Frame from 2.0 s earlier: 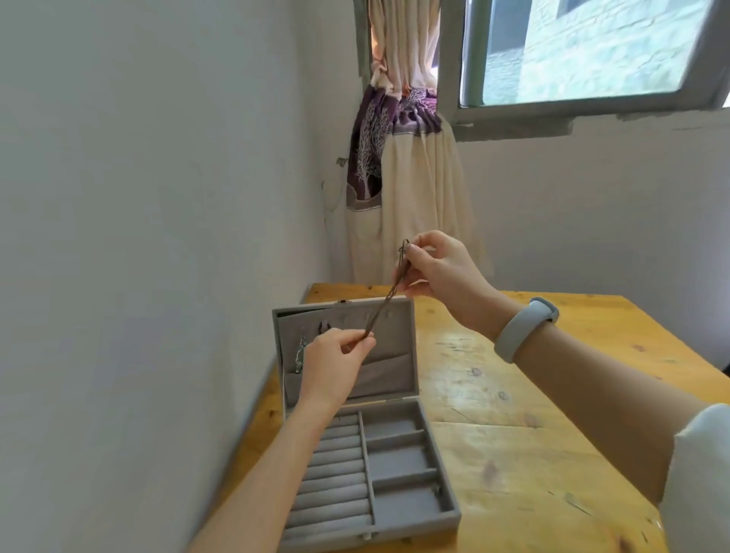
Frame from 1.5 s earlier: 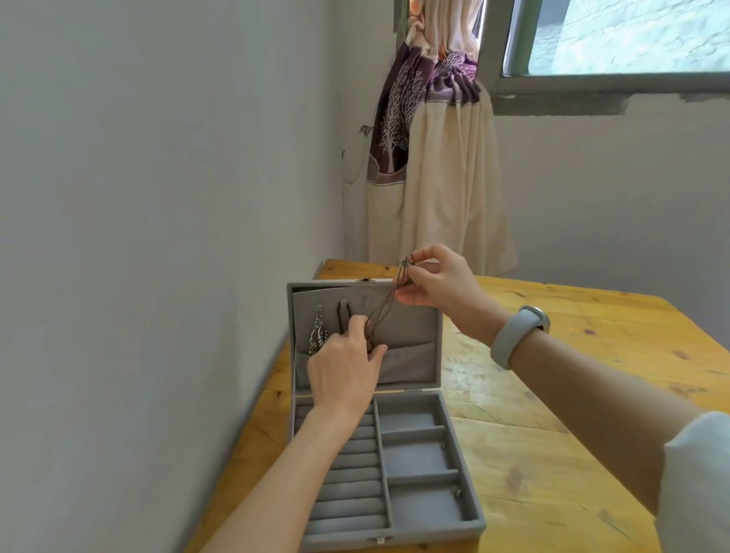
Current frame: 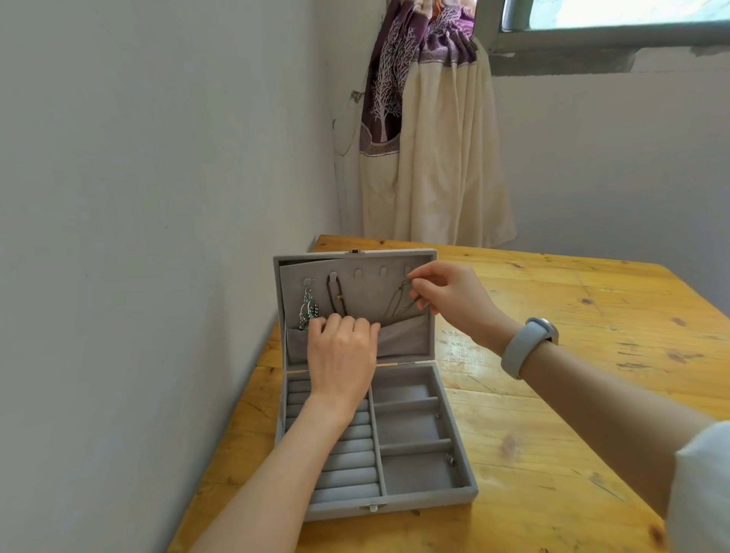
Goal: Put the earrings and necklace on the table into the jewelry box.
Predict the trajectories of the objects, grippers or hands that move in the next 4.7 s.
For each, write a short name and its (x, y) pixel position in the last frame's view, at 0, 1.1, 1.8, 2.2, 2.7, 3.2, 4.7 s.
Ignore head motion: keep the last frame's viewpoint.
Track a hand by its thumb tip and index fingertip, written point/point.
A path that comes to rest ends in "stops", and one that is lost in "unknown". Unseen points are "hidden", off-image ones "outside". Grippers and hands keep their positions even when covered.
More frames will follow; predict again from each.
brown cord necklace: (397, 302) (364, 290) (360, 289) (362, 293) stops
thin chain pendant necklace: hidden hidden hidden hidden (692, 479) (692, 479) outside
left hand: (370, 323)/(360, 339) (342, 271)/(341, 273) (339, 271)/(332, 279) (347, 296)/(346, 290) (354, 336)/(356, 337) (354, 345)/(361, 329) (640, 479)/(624, 449)
right hand: (417, 279)/(405, 276) (374, 263)/(372, 265) (372, 264)/(374, 276) (382, 303)/(373, 291) (379, 322)/(376, 331) (415, 342)/(401, 331) outside

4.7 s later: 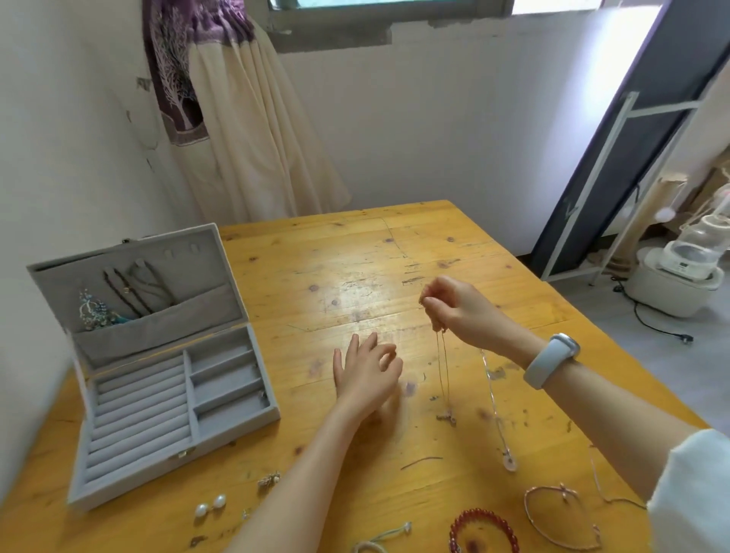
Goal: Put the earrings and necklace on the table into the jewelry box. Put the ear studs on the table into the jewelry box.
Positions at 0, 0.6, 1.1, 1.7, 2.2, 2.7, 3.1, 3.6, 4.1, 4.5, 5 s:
thin chain pendant necklace: (443, 371) (234, 307) (150, 254) (160, 268) (165, 281) (172, 279) stops
white pearl earring: (219, 502) (219, 502) (219, 502) (219, 502) (219, 502) (219, 502) (219, 502) (219, 502) (219, 502) (216, 499) (172, 398)
left hand: (398, 355)/(396, 340) (267, 320)/(261, 272) (174, 285)/(189, 281) (183, 326)/(175, 322) (172, 324)/(181, 332) (173, 328)/(181, 329) (175, 334)/(180, 326) (179, 348)/(175, 316) (191, 436)/(199, 409) (207, 502)/(212, 471) (92, 407)/(95, 389)
right hand: (423, 298)/(421, 304) (231, 216)/(210, 216) (145, 182)/(123, 181) (141, 207)/(128, 200) (153, 244)/(159, 246) (176, 242)/(178, 242) (199, 281)/(186, 265) (222, 313)/(203, 300) (266, 403)/(252, 400) (205, 495)/(208, 477) (173, 397)/(169, 397)

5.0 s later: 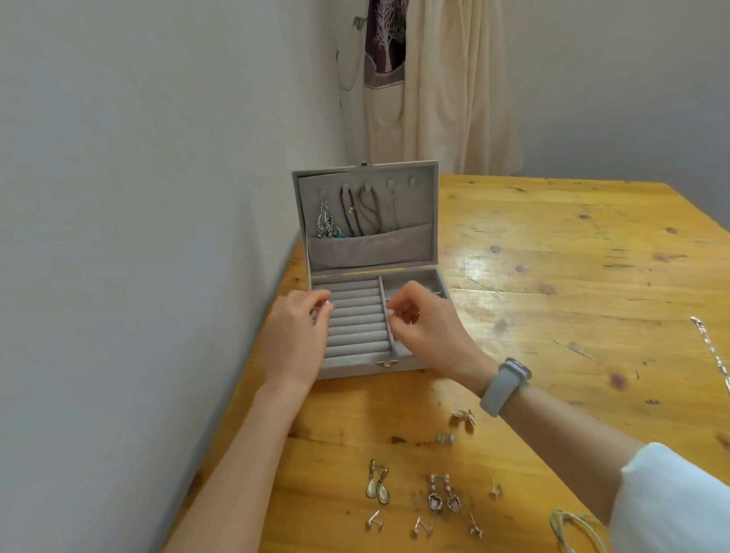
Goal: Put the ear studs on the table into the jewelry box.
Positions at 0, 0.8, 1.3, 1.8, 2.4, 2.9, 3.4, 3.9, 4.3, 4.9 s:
white pearl earring: (390, 312) (351, 278) (333, 284) stops
gold ornate bead earring: (457, 416) (457, 416) (457, 416) (457, 416) (457, 416) (457, 416) (452, 384) (353, 282) (350, 280) hidden
gold ornate bead earring: (469, 418) (469, 418) (469, 418) (469, 418) (469, 418) (467, 412) (489, 360) (394, 282) (370, 279) (359, 283)
left hand: (327, 300)/(327, 286) (320, 290)/(326, 280) (311, 313)/(316, 296) (313, 315)/(318, 296) (325, 325)/(329, 304) (427, 419)/(427, 391) (453, 380)/(454, 369) (353, 278)/(354, 267) (352, 289)/(343, 286) (343, 287)/(345, 281)
right hand: (389, 312)/(389, 311) (353, 276)/(349, 272) (337, 282)/(334, 277) (336, 285)/(335, 283) (378, 313)/(366, 304) (464, 417)/(458, 401) (484, 364)/(476, 349) (395, 284)/(387, 273) (371, 277)/(368, 270) (360, 280)/(359, 271)

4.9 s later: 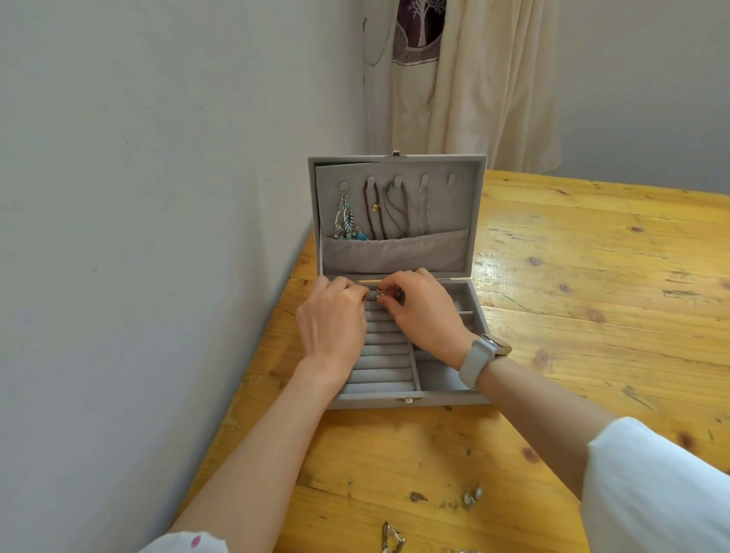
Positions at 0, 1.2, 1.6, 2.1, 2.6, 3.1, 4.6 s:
small silver bead stud: (468, 498) (468, 498) (468, 498) (465, 494) (413, 408) hidden (361, 320)
small silver bead stud: (478, 493) (478, 493) (478, 493) (476, 495) (473, 433) (392, 335) (366, 321)
left hand: (360, 297)/(362, 290) (356, 303)/(361, 289) (366, 382)/(370, 355) (474, 497)/(470, 464) (413, 403)/(413, 404) (360, 310)/(357, 307) (346, 331)/(351, 322)
right hand: (380, 291)/(379, 279) (378, 297)/(380, 284) (439, 397)/(424, 386) (479, 497)/(473, 480) (472, 427)/(476, 435) (390, 327)/(392, 336) (382, 328)/(374, 319)

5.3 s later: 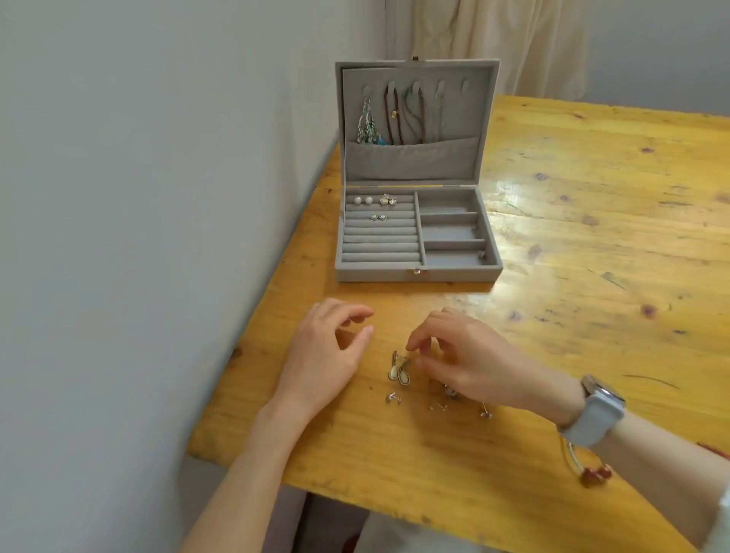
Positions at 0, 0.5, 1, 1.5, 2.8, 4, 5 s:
gold teardrop earring: (394, 368) (395, 374) (356, 228) (325, 227) (355, 236) stops
gold teardrop earring: (404, 373) (405, 371) (412, 248) (364, 253) (347, 238) stops
left hand: (371, 325)/(376, 313) (404, 353)/(406, 352) (349, 213)/(352, 218) (317, 211)/(324, 216) (352, 217)/(356, 223) (351, 222)/(359, 219) (340, 240)/(346, 227)
right hand: (411, 356)/(405, 348) (415, 357)/(413, 356) (420, 242)/(420, 244) (360, 236)/(356, 242) (394, 222)/(375, 213) (398, 236)/(384, 236) (377, 247)/(367, 242)

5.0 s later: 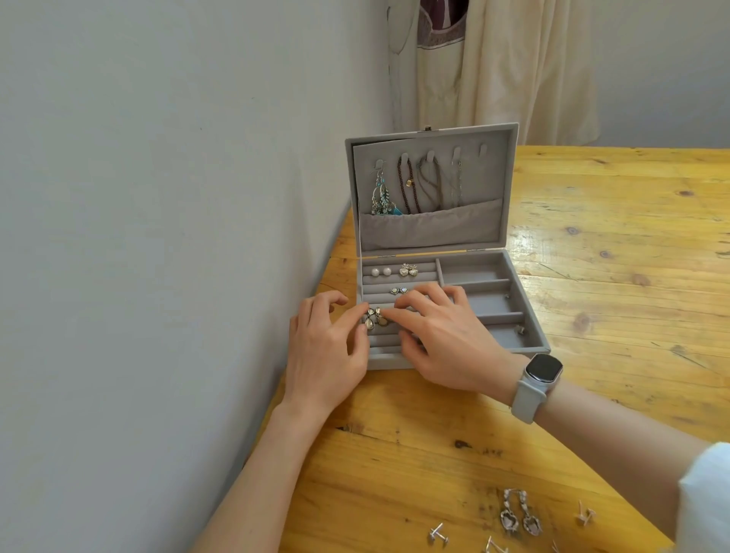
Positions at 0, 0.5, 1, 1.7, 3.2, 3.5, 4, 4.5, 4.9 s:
silver gemstone drop earring: (508, 514) (508, 514) (508, 510) (427, 355) (424, 320) stops
silver gemstone drop earring: (530, 518) (530, 518) (526, 510) (494, 357) (437, 320) stops
left hand: (359, 323)/(365, 305) (387, 353)/(391, 325) (523, 490)/(519, 467) (428, 340)/(437, 339) (407, 316)/(418, 301) (410, 323)/(420, 304) (417, 317)/(423, 291) (402, 499)/(412, 484) (434, 536)/(432, 519)
right hand: (401, 330)/(389, 320) (445, 359)/(423, 344) (516, 490)/(508, 473) (503, 347)/(481, 342) (456, 293)/(436, 291) (454, 306)/(432, 299) (462, 313)/(441, 290) (470, 505)/(454, 492) (444, 525)/(446, 513)

